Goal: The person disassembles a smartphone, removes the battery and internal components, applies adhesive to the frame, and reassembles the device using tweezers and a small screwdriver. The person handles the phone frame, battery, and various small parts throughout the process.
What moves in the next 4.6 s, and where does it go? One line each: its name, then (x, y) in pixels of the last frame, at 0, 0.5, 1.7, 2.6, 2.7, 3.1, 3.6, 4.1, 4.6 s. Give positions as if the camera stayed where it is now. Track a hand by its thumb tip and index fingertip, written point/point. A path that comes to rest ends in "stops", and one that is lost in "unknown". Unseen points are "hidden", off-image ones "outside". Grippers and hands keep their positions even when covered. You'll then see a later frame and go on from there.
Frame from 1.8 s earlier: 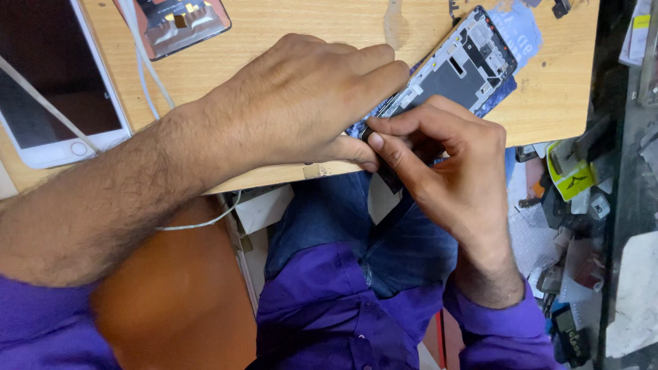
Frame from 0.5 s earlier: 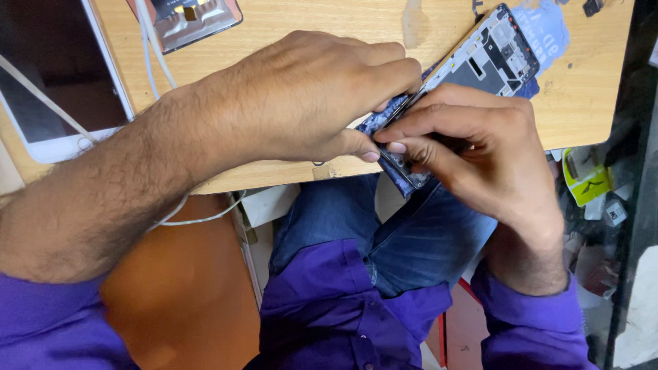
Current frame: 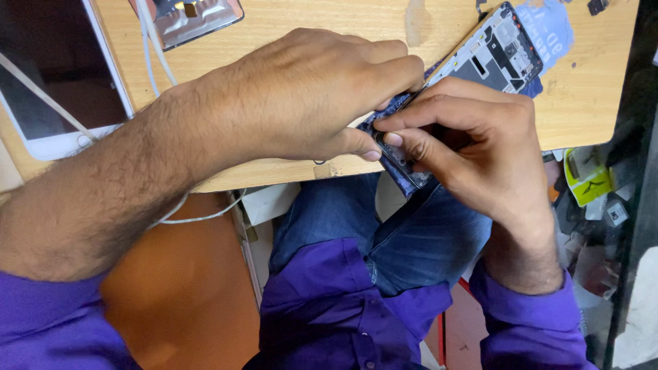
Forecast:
small flat dark scraper blade: (380, 137) (388, 151) (550, 29) (511, 12) (510, 13) (498, 21) (482, 33) (459, 58) (433, 86)
left hand: (373, 160)/(387, 100) (373, 163)/(392, 98) (375, 168)/(401, 96) (385, 174)/(430, 73) (384, 173)/(431, 73) (384, 173)/(429, 74) (382, 169)/(424, 75) (382, 167)/(430, 71) (380, 169)/(416, 76)
right hand: (396, 131)/(387, 118) (409, 141)/(392, 133) (546, 26)/(570, 8) (520, 7)/outside (515, 13)/outside (511, 15)/(524, 2) (501, 24)/(508, 17) (476, 46)/(486, 41) (444, 76)/(456, 68)

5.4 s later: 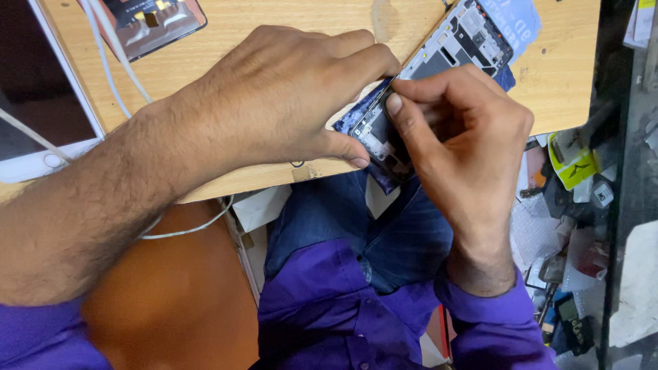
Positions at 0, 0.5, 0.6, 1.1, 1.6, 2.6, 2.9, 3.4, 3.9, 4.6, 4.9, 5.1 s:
small flat dark scraper blade: (388, 97) (360, 124) (361, 123) (505, 17) (485, 1) (482, 3) (482, 3) (492, 12) (492, 13) (493, 19) (482, 18) (480, 17)
left hand: (359, 167)/(379, 74) (360, 159)/(375, 81) (359, 160)/(375, 80) (363, 166)/(402, 62) (366, 168)/(400, 59) (366, 168)/(407, 63) (366, 164)/(405, 65) (365, 162)/(402, 68) (365, 165)/(404, 72) (368, 167)/(403, 69) (363, 166)/(401, 71) (360, 166)/(398, 73)
right hand: (388, 104)/(395, 96) (372, 125)/(373, 115) (370, 123)/(372, 111) (510, 20)/(532, 0) outside outside outside (512, 8)/(516, 9) (506, 3)/(514, 8) (506, 2)/(514, 7) (497, 6)/(505, 12) (495, 10)/(503, 11)

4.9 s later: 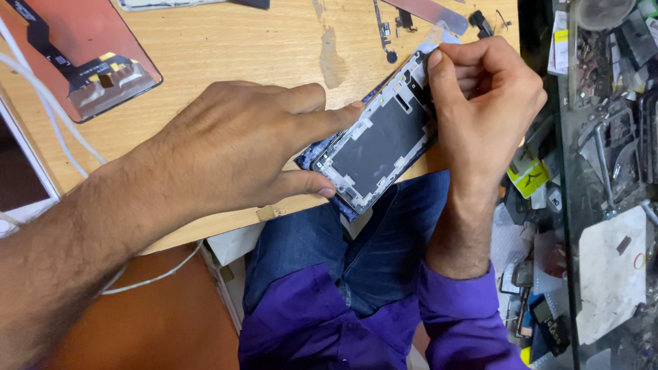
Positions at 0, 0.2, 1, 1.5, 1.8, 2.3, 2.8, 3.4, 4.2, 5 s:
small flat dark scraper blade: (428, 58) (426, 56) (442, 75) (433, 66) (432, 61) (432, 56) (434, 62) (433, 57) (436, 62) (426, 58)
right hand: (440, 47)/(448, 52) (439, 50)/(446, 50) (454, 81)/(459, 66) (447, 72)/(453, 55) (443, 65)/(449, 53) (445, 60)/(451, 45) (450, 66)/(452, 55) (445, 59)/(451, 43) (447, 61)/(456, 51) (442, 62)/(445, 45)

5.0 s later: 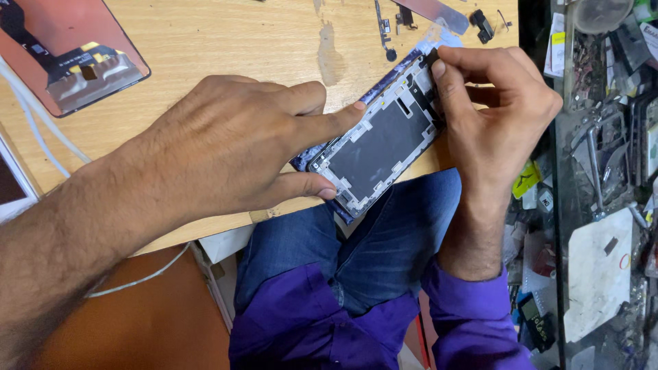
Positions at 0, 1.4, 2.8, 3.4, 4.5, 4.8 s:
right hand: (448, 64)/(452, 47) (451, 63)/(450, 51) (450, 56)/(451, 44) (452, 56)/(455, 45) (442, 55)/(448, 52) (439, 61)/(447, 63)

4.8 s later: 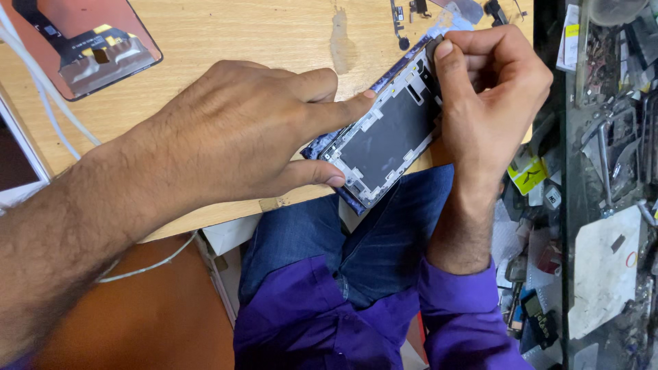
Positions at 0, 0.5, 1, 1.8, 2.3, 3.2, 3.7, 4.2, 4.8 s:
small flat dark scraper blade: (434, 47) (435, 51) (399, 90) (365, 125) (336, 147) (326, 153) (329, 161) stops
right hand: (447, 50)/(454, 52) (442, 49)/(448, 57) (416, 76)/(424, 87) (372, 125)/(382, 129) (349, 152)/(358, 152) (338, 154)/(341, 139) (346, 154)/(339, 142) (342, 152)/(337, 139) (347, 155)/(341, 143)

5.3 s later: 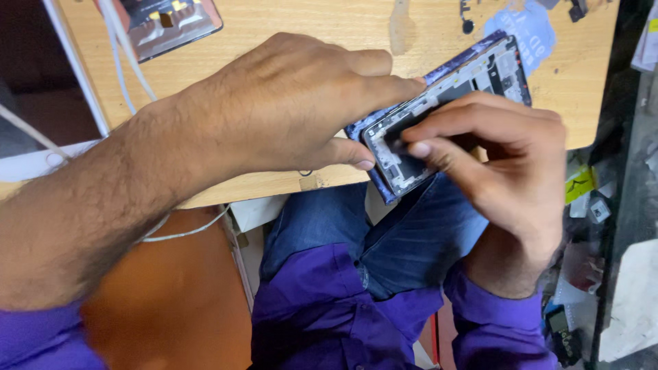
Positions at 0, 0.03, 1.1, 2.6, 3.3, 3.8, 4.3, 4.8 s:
small flat dark scraper blade: (401, 147) (421, 134) (521, 39) (510, 46) (524, 49) (512, 49) stops
right hand: (427, 138)/(428, 123) (446, 122)/(451, 107) (538, 32)/(549, 32) (524, 37)/(532, 45) (532, 58)/(552, 39) (527, 49)/(537, 42) (530, 47)/(534, 45) (532, 43)/(534, 45)

